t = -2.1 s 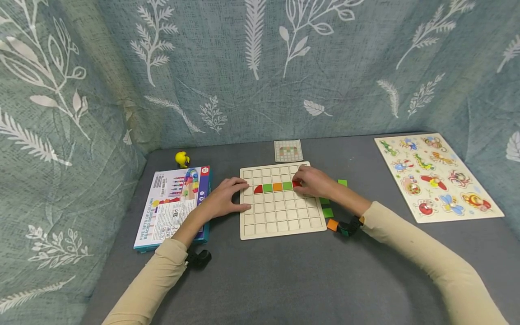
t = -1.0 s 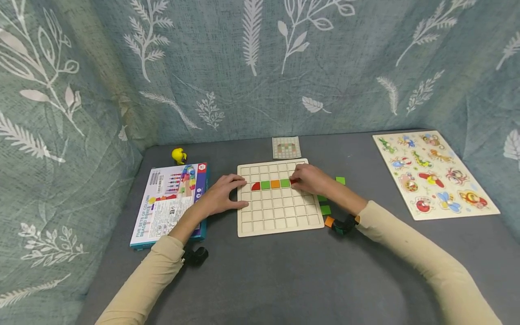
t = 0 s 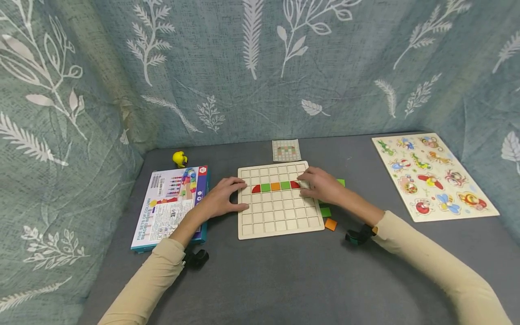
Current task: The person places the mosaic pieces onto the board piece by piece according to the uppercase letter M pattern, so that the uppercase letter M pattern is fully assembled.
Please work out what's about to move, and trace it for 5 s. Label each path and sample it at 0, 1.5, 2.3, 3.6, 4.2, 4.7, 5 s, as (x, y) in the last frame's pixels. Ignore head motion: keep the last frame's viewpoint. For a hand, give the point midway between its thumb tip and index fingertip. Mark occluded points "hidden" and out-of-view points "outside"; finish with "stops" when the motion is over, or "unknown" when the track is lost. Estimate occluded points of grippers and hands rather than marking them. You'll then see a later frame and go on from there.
right hand: (288, 186) (326, 185) stops

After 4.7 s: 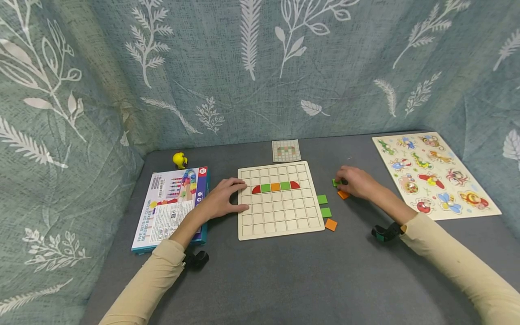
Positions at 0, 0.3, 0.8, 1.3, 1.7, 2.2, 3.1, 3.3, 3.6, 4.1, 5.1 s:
green square mosaic piece: (336, 182) (336, 182) (336, 183) (336, 182) (336, 182) (336, 181) (327, 181) (326, 182) (323, 183) (318, 186) (301, 189)
right hand: (325, 186) (325, 186) (324, 186) (325, 187) (325, 186) (323, 185) (313, 184) (312, 184) (309, 186) (305, 188) (288, 192)

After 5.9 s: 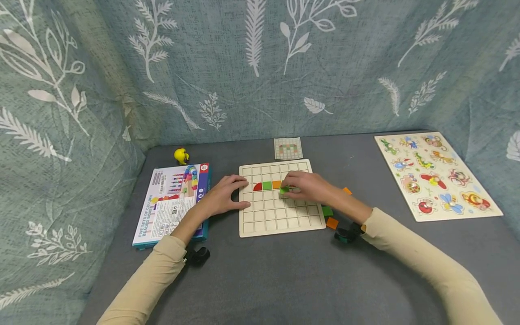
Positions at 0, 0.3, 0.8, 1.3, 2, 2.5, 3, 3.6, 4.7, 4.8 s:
green square mosaic piece: (284, 190) (276, 193) (263, 193) (258, 196) stops
right hand: (273, 192) (265, 195) (252, 196) (248, 197) (248, 198) (249, 198) (274, 219) (318, 205) (325, 196) (326, 196)

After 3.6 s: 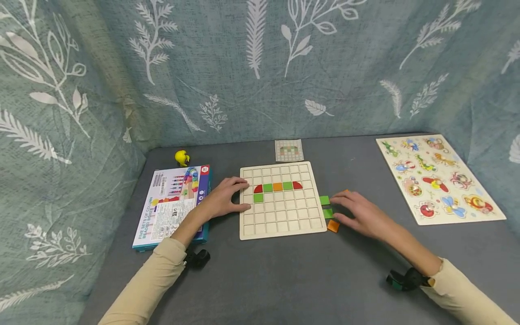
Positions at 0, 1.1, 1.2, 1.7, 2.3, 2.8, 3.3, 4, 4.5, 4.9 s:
right hand: (319, 208) (326, 199) (327, 199) (331, 197) (333, 195) unknown

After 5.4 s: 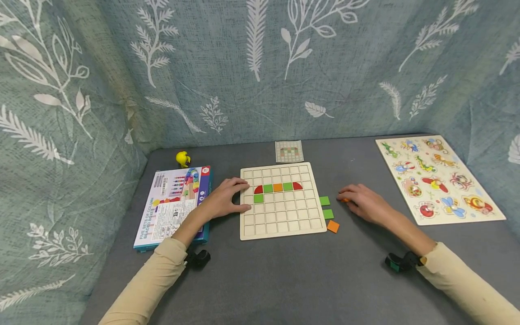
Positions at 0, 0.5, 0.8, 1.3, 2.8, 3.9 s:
orange square mosaic piece: (345, 200) (345, 201) (345, 198) (337, 198) (311, 200) (291, 205)
right hand: (329, 200) (329, 201) (329, 199) (322, 198) (298, 201) (279, 206)

